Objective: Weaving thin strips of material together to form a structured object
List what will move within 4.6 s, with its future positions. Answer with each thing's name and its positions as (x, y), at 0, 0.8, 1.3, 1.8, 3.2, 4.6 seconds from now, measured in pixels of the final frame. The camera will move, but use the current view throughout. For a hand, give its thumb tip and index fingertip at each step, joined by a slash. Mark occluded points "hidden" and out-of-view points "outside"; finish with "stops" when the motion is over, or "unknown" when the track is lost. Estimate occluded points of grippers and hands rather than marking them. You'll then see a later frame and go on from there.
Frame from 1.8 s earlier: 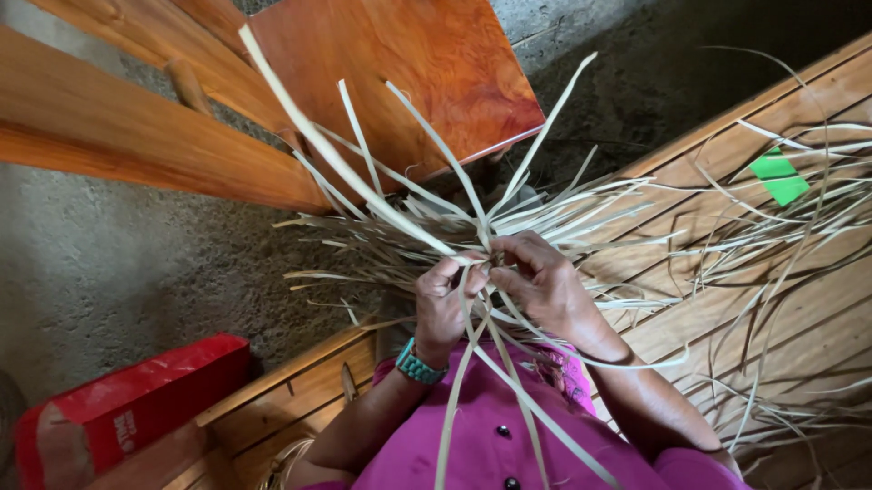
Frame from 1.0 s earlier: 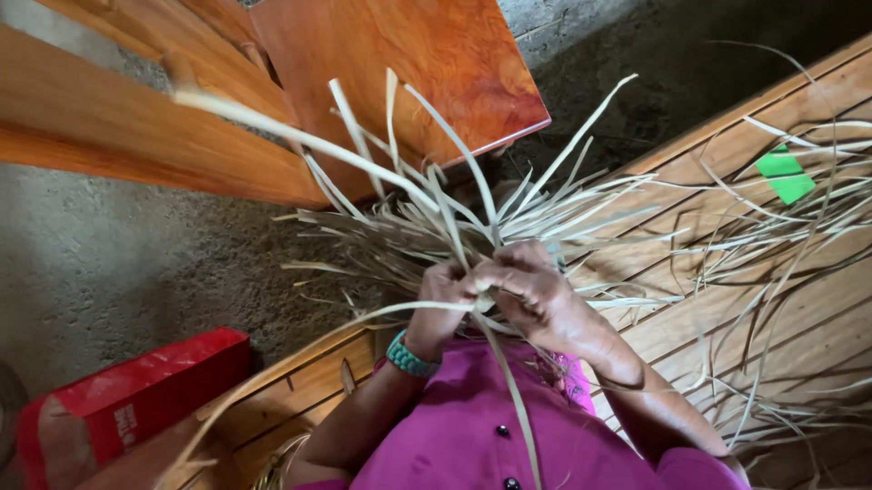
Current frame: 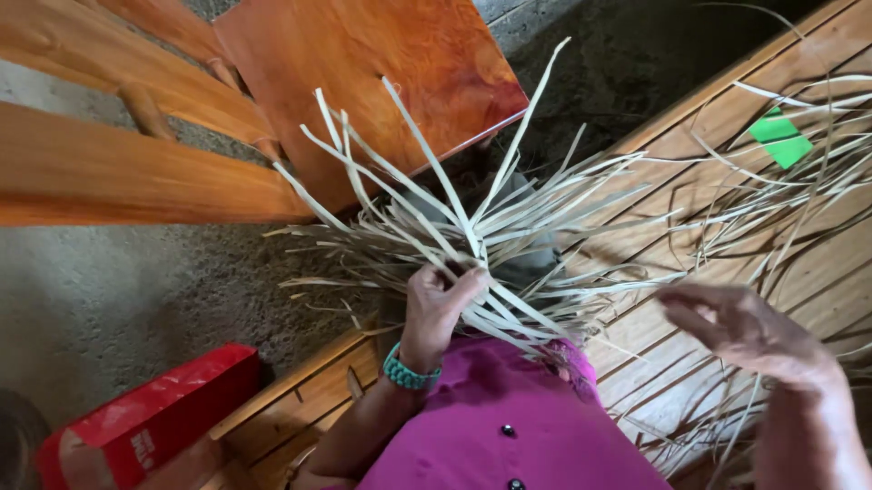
partly woven bundle of pale palm strips: (474, 256) (469, 251) (467, 252) (452, 257) (452, 267) (444, 267)
left hand: (483, 274)/(484, 272) (463, 263)/(460, 245) (430, 279)/(428, 275) (420, 306)/(422, 296) (461, 302)/(462, 298) (459, 302)/(463, 294)
right hand: (660, 321)/(648, 314) (421, 337)/(400, 346) outside (515, 260)/(511, 255) (458, 303)/(449, 299) (453, 292)/(435, 275)

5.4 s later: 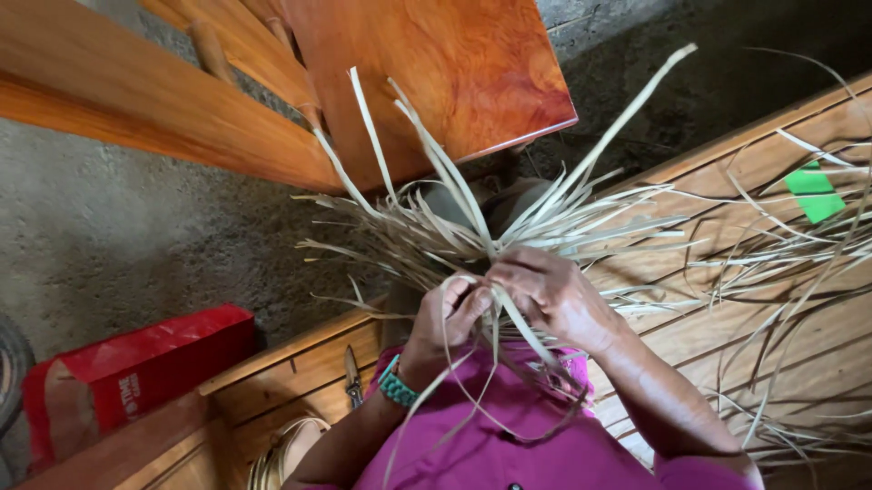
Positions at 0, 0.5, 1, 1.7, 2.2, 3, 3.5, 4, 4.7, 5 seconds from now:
partly woven bundle of pale palm strips: (488, 259) (487, 258) (494, 254) (499, 260) (500, 255) (490, 249) (479, 246) (489, 244) (483, 253) (521, 261)
left hand: (488, 291)/(490, 291) (496, 285)/(492, 280) (491, 276)/(489, 267) (371, 148)/(379, 170) (495, 255)/(491, 264) (501, 262)/(497, 273) (505, 269)/(490, 252) (477, 248)/(470, 241) (478, 266)/(457, 292) (522, 296)/(508, 307)
right hand: (497, 288)/(484, 277) (494, 274)/(493, 267) (505, 325)/(486, 294) (522, 364)/(501, 362) (533, 363)/(525, 364) (514, 277)/(490, 253) (502, 274)/(479, 252) (417, 465)/(398, 457) (492, 331)/(501, 336) (479, 306)/(514, 322)

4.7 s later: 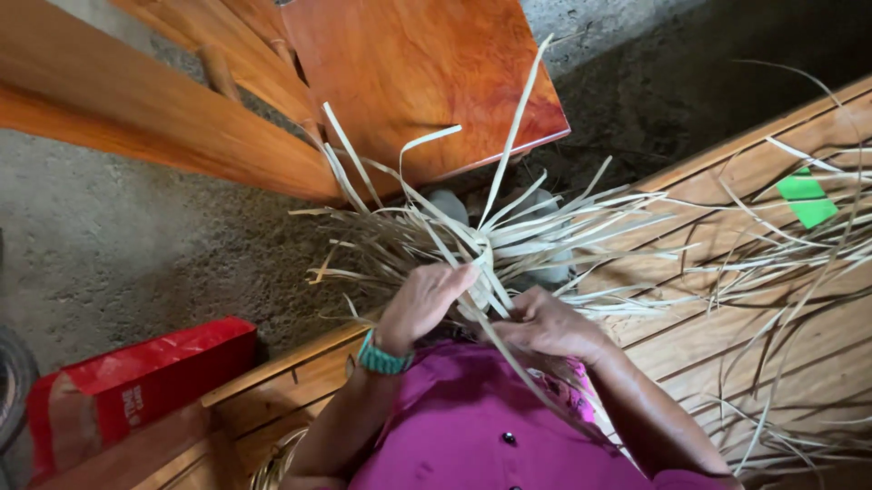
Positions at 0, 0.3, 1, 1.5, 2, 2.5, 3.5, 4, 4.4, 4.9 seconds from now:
partly woven bundle of pale palm strips: (480, 259) (516, 264) (488, 258) (486, 252) (483, 249) (482, 249) (476, 250) (469, 251) (478, 251) (478, 258)
left hand: (475, 271)/(454, 297) (517, 297)/(503, 309) (470, 289)/(471, 280) (476, 285)/(478, 286) (487, 290)/(489, 289) (482, 287)/(483, 284) (481, 284)/(482, 285) (483, 297)/(481, 280) (464, 301)/(469, 302) (475, 294)/(477, 303)
right hand: (490, 335)/(498, 341) (476, 310)/(511, 326) (500, 313)/(496, 318) (500, 309)/(491, 277) (484, 291)/(478, 280) (485, 277)/(479, 276) (490, 308)/(473, 292) (470, 287)/(464, 275) (477, 291)/(470, 277) (492, 312)/(476, 302)

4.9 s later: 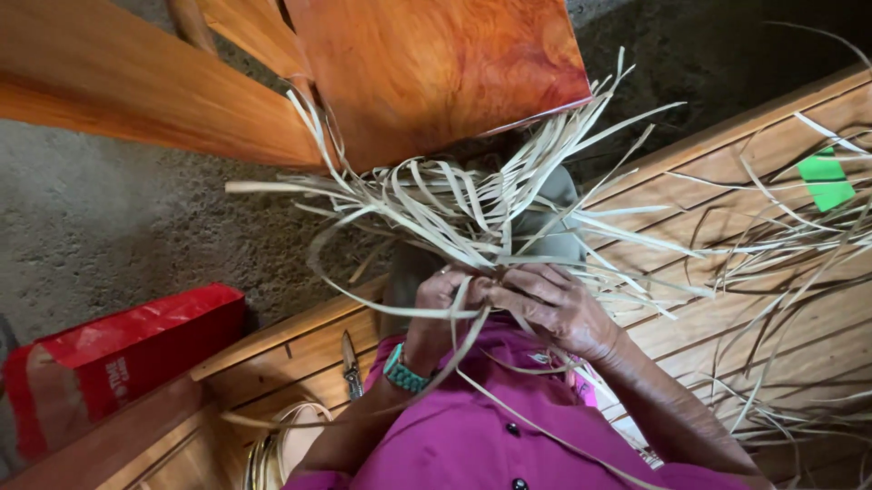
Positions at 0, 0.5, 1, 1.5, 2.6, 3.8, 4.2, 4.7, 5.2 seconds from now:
left hand: (484, 284)/(485, 292) (485, 291)/(475, 278) (483, 282)/(479, 269) (486, 273)/(475, 256) (491, 275)/(489, 268) (509, 271)/(506, 267) (513, 259)/(512, 261) (499, 255)/(502, 264) (504, 278)/(509, 262)
right hand: (508, 312)/(490, 299) (481, 278)/(467, 271) (485, 279)/(465, 254) (492, 304)/(480, 293) (509, 337)/(517, 332) (506, 264)/(500, 258) (513, 264)/(507, 256) (517, 279)/(502, 274) (521, 274)/(508, 278)

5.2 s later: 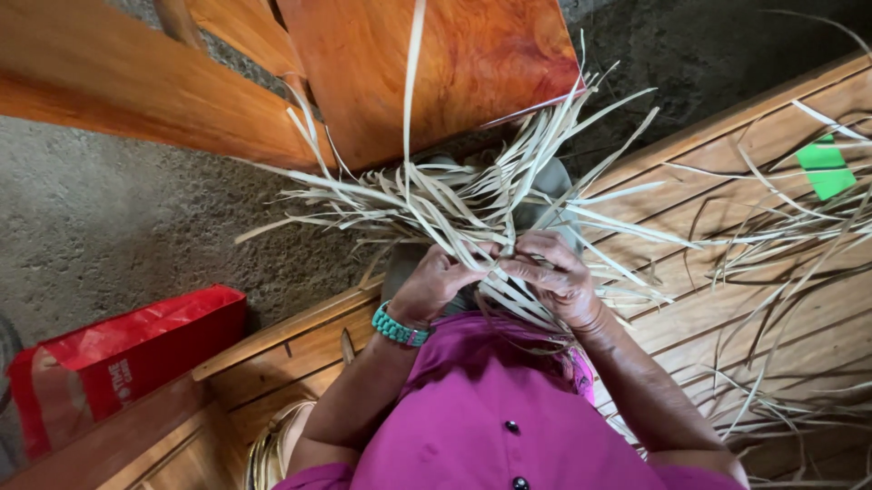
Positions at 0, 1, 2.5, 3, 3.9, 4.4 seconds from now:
left hand: (499, 267)/(504, 251) (501, 268)/(497, 253) (463, 290)/(476, 275) (379, 333)/(393, 320) (474, 277)/(466, 275) (471, 274)/(472, 275)
right hand: (516, 263)/(502, 267) (518, 251)/(519, 241) (511, 244)/(510, 247) (510, 233)/(507, 244) (508, 248)/(505, 250) (510, 271)/(514, 233)

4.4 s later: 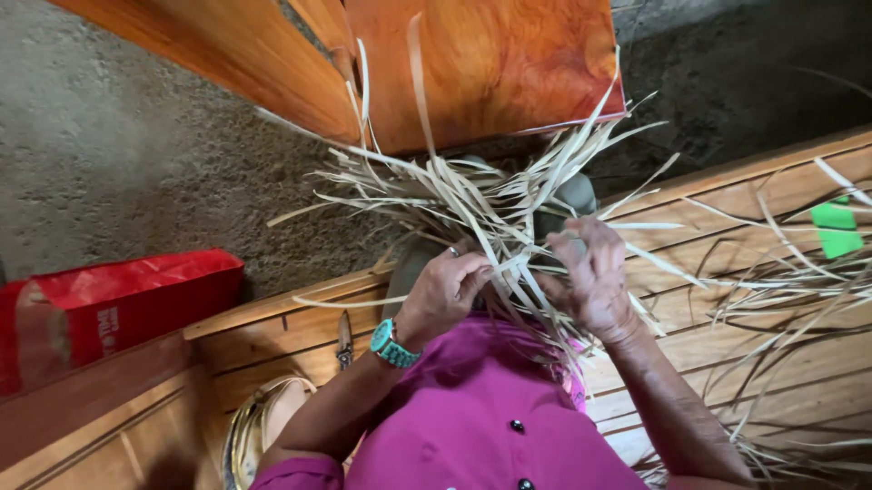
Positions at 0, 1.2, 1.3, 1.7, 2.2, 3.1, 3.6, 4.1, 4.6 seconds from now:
partly woven bundle of pale palm strips: (507, 250) (500, 242) (505, 244) (509, 240) (508, 240) (521, 242) (532, 243) (518, 252) (525, 258)
left hand: (494, 273)/(494, 274) (515, 278)/(514, 274) (511, 278)/(519, 272) (510, 273)/(515, 268) (512, 272)/(510, 267) (525, 279)/(527, 274) (516, 272)/(515, 281) (506, 254)/(504, 272) (513, 280)/(514, 286)
right hand: (532, 276)/(545, 239) (505, 283)/(500, 278) (511, 293)/(504, 287) (522, 285)/(508, 264) (522, 251)/(509, 237) (539, 262)/(525, 246) (541, 280)/(553, 291) (616, 385)/(606, 368) (550, 297)/(554, 275)

